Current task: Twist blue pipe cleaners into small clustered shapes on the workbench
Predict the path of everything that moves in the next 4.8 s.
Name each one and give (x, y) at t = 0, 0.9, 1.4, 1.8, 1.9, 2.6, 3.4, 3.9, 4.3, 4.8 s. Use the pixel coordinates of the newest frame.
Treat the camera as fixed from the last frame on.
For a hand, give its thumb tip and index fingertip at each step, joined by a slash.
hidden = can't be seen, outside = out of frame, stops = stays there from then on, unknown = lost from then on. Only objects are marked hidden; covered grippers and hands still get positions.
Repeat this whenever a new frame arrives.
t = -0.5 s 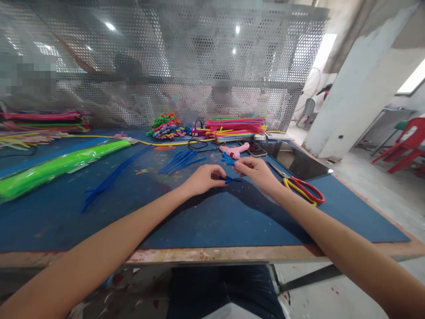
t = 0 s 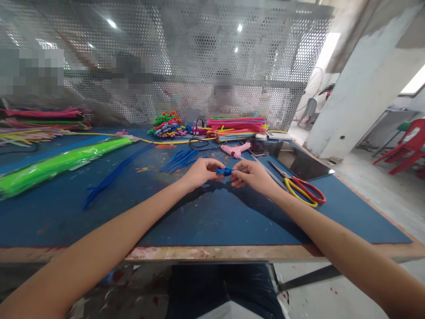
small blue pipe cleaner cluster: (227, 171) (225, 170) (226, 167) (228, 164) (228, 164) (226, 172) (227, 170) (234, 166) stops
small blue pipe cleaner cluster: (222, 172) (222, 171) (223, 168) (228, 172) (228, 172) (224, 171) (225, 172) (233, 169) (233, 169) hidden
blue pipe cleaner strands: (185, 159) (185, 159) (185, 159) (185, 159) (185, 159) (185, 159) (185, 159) (190, 159) (191, 144) (221, 158)
left hand: (227, 177)/(225, 171) (224, 163)/(229, 166) (223, 159)/(228, 164) (218, 154)/(224, 165) (218, 153)/(224, 166) (229, 172)/(228, 167) (218, 161)/(218, 157) (189, 166)/(186, 166) (193, 148)/(194, 151) (225, 163)/(222, 164)
right hand: (232, 172)/(233, 175) (232, 173)/(231, 177) (234, 169)/(233, 173) (234, 166)/(233, 169) (234, 166)/(233, 169) (231, 174)/(229, 177) (235, 171)/(236, 178) (243, 159)/(244, 156) (240, 162)/(240, 163) (225, 180)/(226, 186)

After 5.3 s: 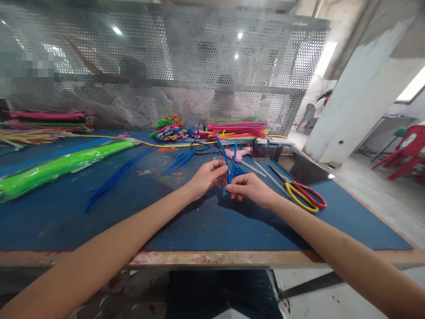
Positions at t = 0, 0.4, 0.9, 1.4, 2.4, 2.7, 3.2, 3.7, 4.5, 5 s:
blue pipe cleaner strands: (230, 167) (223, 161) (238, 156) (213, 174) (210, 169) (209, 174) (209, 181) (209, 181) (213, 181) (209, 171)
left hand: (231, 168)/(227, 170) (235, 180)/(236, 177) (234, 173)/(231, 169) (238, 178)/(233, 191) (230, 177)/(223, 187) (230, 183)/(222, 187) (235, 179)/(227, 194) (234, 172)/(230, 184) (239, 172)/(239, 181) (232, 171)/(231, 179)
right hand: (226, 188)/(232, 197) (229, 190)/(235, 196) (234, 178)/(243, 187) (241, 182)/(240, 188) (237, 175)/(241, 182) (237, 184)/(235, 178) (237, 178)/(243, 188) (238, 168)/(240, 180) (240, 166)/(240, 174) (238, 175)/(232, 172)

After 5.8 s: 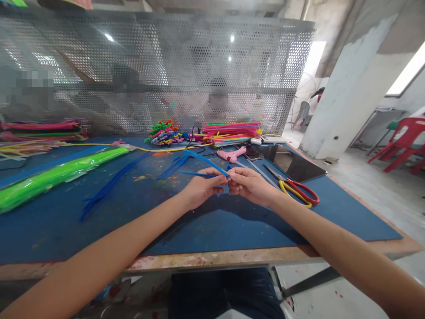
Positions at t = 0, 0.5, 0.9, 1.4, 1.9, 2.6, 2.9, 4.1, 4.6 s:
blue pipe cleaner strands: (210, 168) (216, 179) (218, 177) (222, 180) (228, 169) (225, 172) (229, 171) (226, 171) (225, 168)
left hand: (228, 180)/(226, 179) (228, 177)/(223, 180) (225, 171)/(221, 175) (225, 172)/(220, 168) (227, 176)/(222, 172) (230, 176)/(223, 175) (231, 180)/(228, 175) (228, 176)/(226, 176) (230, 178)/(227, 179)
right hand: (230, 176)/(232, 183) (229, 180)/(225, 182) (227, 187)/(220, 183) (226, 193)/(218, 194) (234, 171)/(231, 171) (228, 176)/(230, 180) (231, 173)/(231, 175) (227, 177)/(232, 181) (234, 177)/(233, 178)

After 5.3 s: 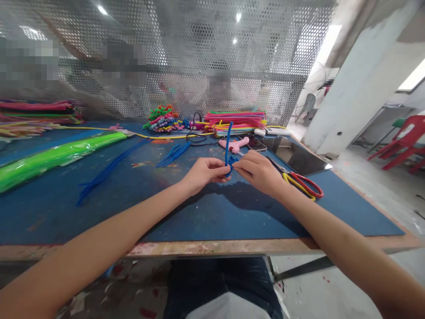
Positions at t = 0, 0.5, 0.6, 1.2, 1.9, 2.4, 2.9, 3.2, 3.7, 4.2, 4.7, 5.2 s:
blue pipe cleaner strands: (227, 159) (228, 160) (226, 158) (219, 156) (229, 162) (233, 168) (229, 167) (231, 166) (229, 164) (229, 162) (223, 166) (226, 165)
left hand: (234, 170)/(229, 172) (236, 172)/(231, 175) (235, 167)/(231, 170) (227, 160)/(223, 164) (217, 150)/(216, 143) (220, 163)/(227, 163) (227, 161)/(228, 165) (230, 161)/(230, 164) (231, 167)/(233, 162) (230, 163)/(230, 161) (231, 166)/(222, 178) (231, 159)/(221, 172)
right hand: (236, 169)/(233, 170) (235, 170)/(232, 172) (235, 167)/(231, 169) (229, 168)/(223, 167) (232, 166)/(233, 172) (230, 169)/(232, 174) (229, 169)/(230, 175) (231, 165)/(234, 170) (229, 168)/(231, 173) (227, 169)/(225, 174) (226, 176)/(226, 186) (231, 172)/(231, 176)

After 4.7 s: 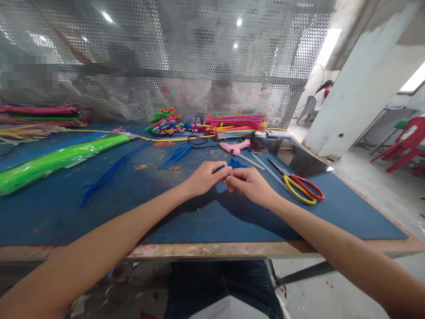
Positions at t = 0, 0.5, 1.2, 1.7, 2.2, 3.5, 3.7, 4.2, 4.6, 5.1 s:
blue pipe cleaner strands: (224, 168) (227, 168) (226, 168) (225, 177) (231, 164) (225, 169) (228, 163) (228, 164) (223, 168) (224, 161)
left hand: (232, 168)/(223, 180) (233, 162)/(222, 174) (233, 164)/(225, 177) (233, 179)/(223, 185) (233, 162)/(228, 178) (232, 170)/(224, 179) (230, 162)/(226, 170) (230, 161)/(226, 170) (234, 172)/(228, 181) (231, 163)/(228, 167)
right hand: (227, 178)/(227, 188) (232, 174)/(232, 178) (232, 175)/(235, 186) (230, 184)/(235, 191) (236, 171)/(239, 178) (231, 178)/(233, 187) (230, 172)/(229, 179) (236, 170)/(233, 172) (236, 176)/(237, 184) (232, 169)/(230, 176)

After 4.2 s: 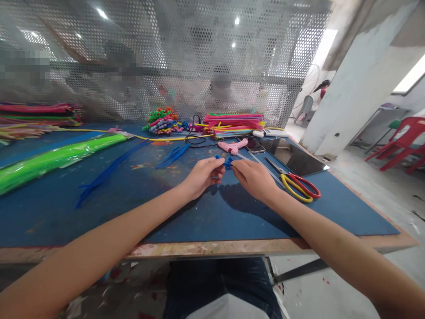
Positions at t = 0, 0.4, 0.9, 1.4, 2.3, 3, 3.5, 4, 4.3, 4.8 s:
blue pipe cleaner strands: (225, 163) (220, 167) (222, 160) (221, 163) (221, 166) (223, 168) (224, 170) (266, 242) (230, 143) (215, 160)
left hand: (228, 160)/(223, 170) (232, 171)/(225, 180) (229, 163)/(225, 166) (225, 158)/(222, 164) (233, 175)/(229, 176) (220, 151)/(228, 167) (232, 175)/(231, 176) (234, 195)/(229, 190) (224, 152)/(224, 139) (222, 164)/(223, 166)
right hand: (234, 169)/(230, 172) (233, 176)/(235, 183) (230, 168)/(228, 175) (232, 169)/(228, 170) (233, 177)/(237, 184) (236, 169)/(232, 170) (235, 174)/(238, 182) (240, 222)/(235, 229) (230, 155)/(230, 160) (221, 172)/(219, 176)

